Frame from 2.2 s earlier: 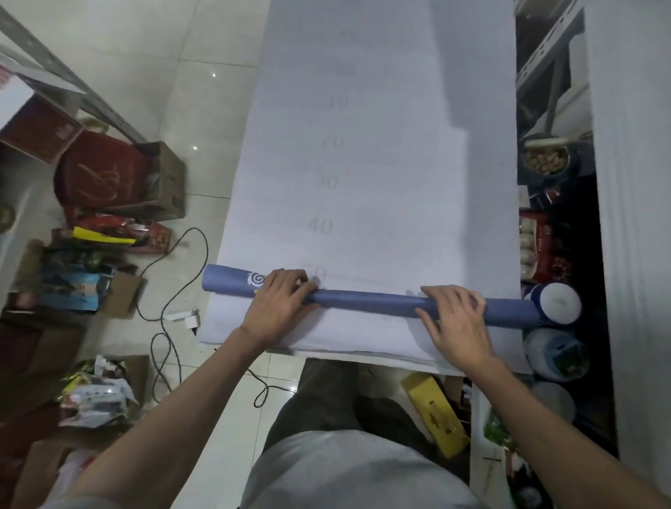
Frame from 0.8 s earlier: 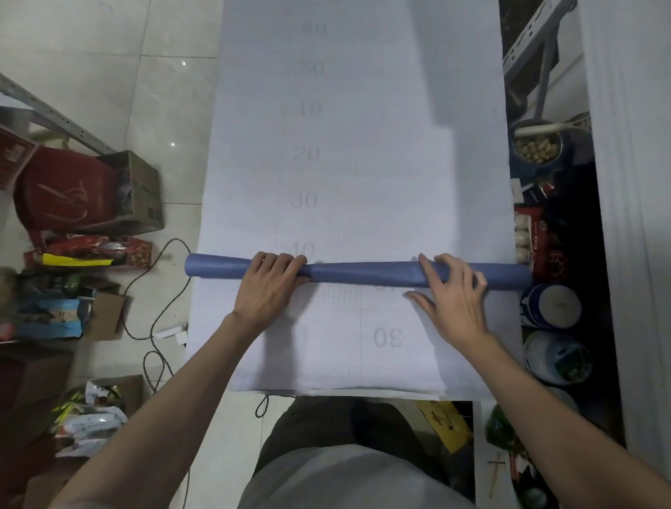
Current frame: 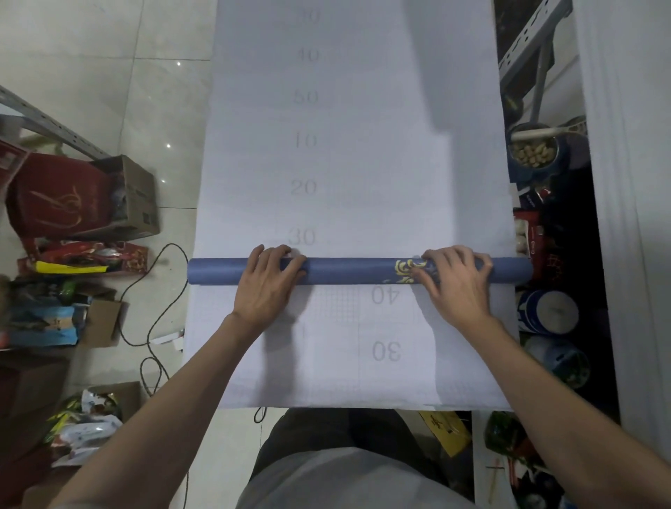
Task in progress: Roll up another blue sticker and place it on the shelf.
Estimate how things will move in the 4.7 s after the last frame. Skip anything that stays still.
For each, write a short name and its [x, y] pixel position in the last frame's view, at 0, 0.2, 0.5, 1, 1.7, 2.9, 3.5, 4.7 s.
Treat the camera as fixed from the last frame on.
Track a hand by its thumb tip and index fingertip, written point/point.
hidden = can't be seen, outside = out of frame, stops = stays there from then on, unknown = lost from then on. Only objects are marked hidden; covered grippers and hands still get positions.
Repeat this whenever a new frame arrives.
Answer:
blue patterned sticker sheet: [360, 271] [359, 263] [357, 265] [356, 255] [352, 253] [356, 243] stops
left hand: [296, 264]/[293, 254] [307, 273]/[293, 243] [297, 261]/[289, 249] [300, 258]/[288, 239] [300, 253]/[286, 232] [303, 250]/[288, 223] [306, 237]/[289, 215] [306, 249]/[286, 221]
right hand: [419, 267]/[429, 258] [410, 271]/[429, 245] [417, 262]/[431, 252] [418, 256]/[430, 242] [413, 257]/[431, 238] [414, 257]/[438, 230] [418, 246]/[440, 226] [421, 242]/[436, 226]

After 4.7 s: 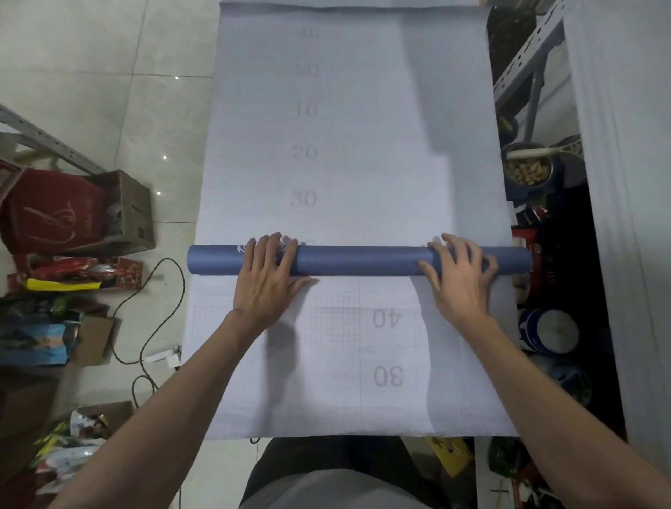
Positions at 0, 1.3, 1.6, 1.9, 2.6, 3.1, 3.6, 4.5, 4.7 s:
right hand: [422, 263]/[436, 247] [408, 276]/[429, 251] [418, 265]/[435, 246] [410, 274]/[432, 246] [410, 269]/[434, 241] [410, 279]/[433, 250] [410, 270]/[432, 242] [415, 267]/[436, 242] [414, 262]/[432, 243]

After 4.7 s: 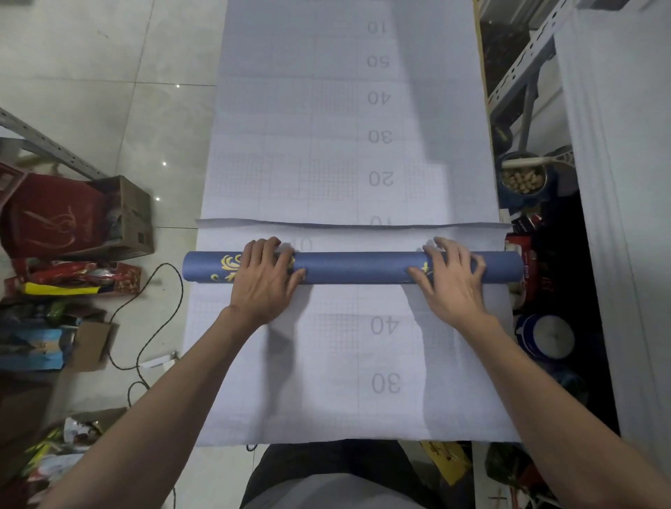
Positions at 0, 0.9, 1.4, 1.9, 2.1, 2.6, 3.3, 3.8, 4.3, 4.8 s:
blue patterned sticker sheet: [353, 268] [355, 277] [355, 289] [365, 249] [435, 269] outside outside outside outside outside
left hand: [302, 267]/[284, 253] [299, 284]/[285, 267] [305, 295]/[289, 270] [304, 228]/[298, 205] [373, 227]/[369, 203] outside outside outside outside outside
right hand: [412, 267]/[429, 249] [412, 277]/[426, 263] [409, 296]/[424, 278] [450, 272]/[467, 262] [539, 319]/[557, 311] outside outside outside outside outside

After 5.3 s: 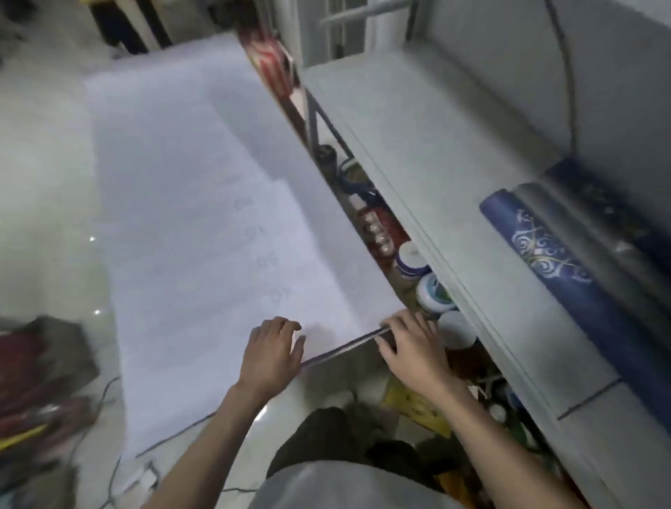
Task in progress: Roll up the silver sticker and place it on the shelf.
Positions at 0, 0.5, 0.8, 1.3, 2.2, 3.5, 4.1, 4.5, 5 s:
silver foil sticker sheet: [215, 226] [220, 254] [233, 285] [266, 346] [250, 329] [243, 304] [243, 291] [244, 287] [243, 283]
left hand: [302, 337]/[298, 327] [221, 391]/[228, 390] [213, 372]/[214, 369] [230, 382]/[218, 373] [212, 354]/[201, 339] [194, 316]/[182, 323] [206, 319]/[184, 308] [206, 313]/[182, 300] [204, 304]/[181, 295]
right hand: [379, 338]/[383, 326] [338, 331]/[338, 334] [333, 311]/[329, 306] [329, 326]/[331, 313] [318, 304]/[322, 289] [296, 271]/[311, 269] [296, 276]/[306, 256] [297, 267]/[306, 252] [296, 263]/[303, 244]

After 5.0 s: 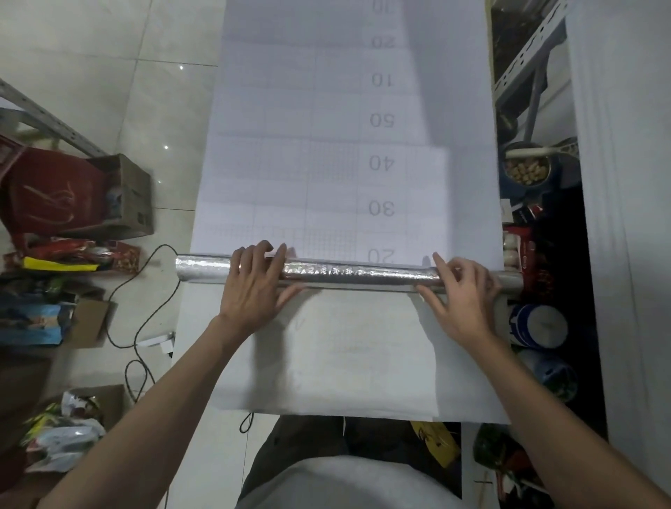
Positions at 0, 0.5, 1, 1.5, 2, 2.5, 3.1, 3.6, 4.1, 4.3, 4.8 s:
silver foil sticker sheet: [350, 275] [350, 271] [352, 269] [356, 266] [356, 264] [354, 258] stops
left hand: [299, 279]/[276, 250] [300, 277]/[279, 253] [298, 271]/[276, 249] [300, 269]/[280, 251] [295, 262]/[282, 248] [300, 265]/[279, 241] [296, 257]/[279, 240] [300, 263]/[280, 241] [296, 253]/[282, 243] [306, 267]/[284, 237] [299, 260]/[281, 239]
right hand: [422, 285]/[439, 260] [421, 282]/[439, 258] [425, 277]/[443, 254] [428, 269]/[443, 258] [429, 266]/[437, 252] [412, 274]/[438, 245] [428, 263]/[442, 241] [423, 266]/[444, 242] [430, 257]/[442, 244] [416, 271]/[437, 243] [424, 265]/[444, 240]

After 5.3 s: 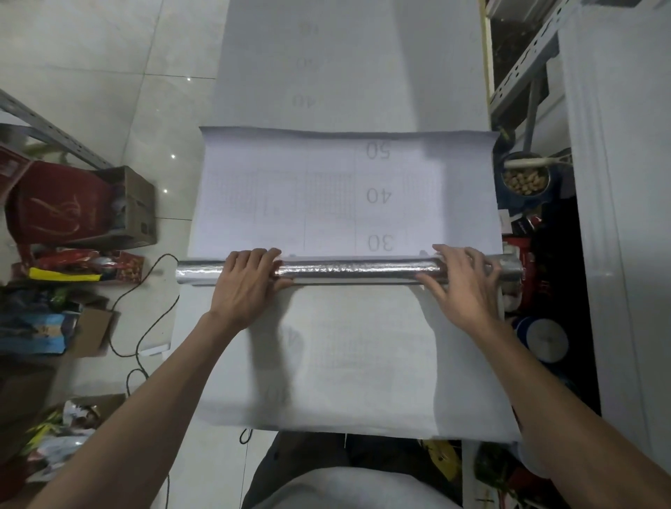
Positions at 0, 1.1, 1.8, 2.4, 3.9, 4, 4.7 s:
silver foil sticker sheet: [350, 270] [354, 266] [352, 263] [351, 256] [366, 370] [395, 433] hidden
left hand: [291, 277]/[272, 257] [296, 283]/[277, 261] [288, 272]/[270, 256] [299, 277]/[274, 247] [269, 333]/[256, 286] [298, 383]/[285, 326] unknown
right hand: [420, 273]/[436, 251] [409, 276]/[433, 248] [419, 264]/[438, 247] [402, 265]/[430, 235] [477, 428]/[510, 408] outside/[552, 499] unknown

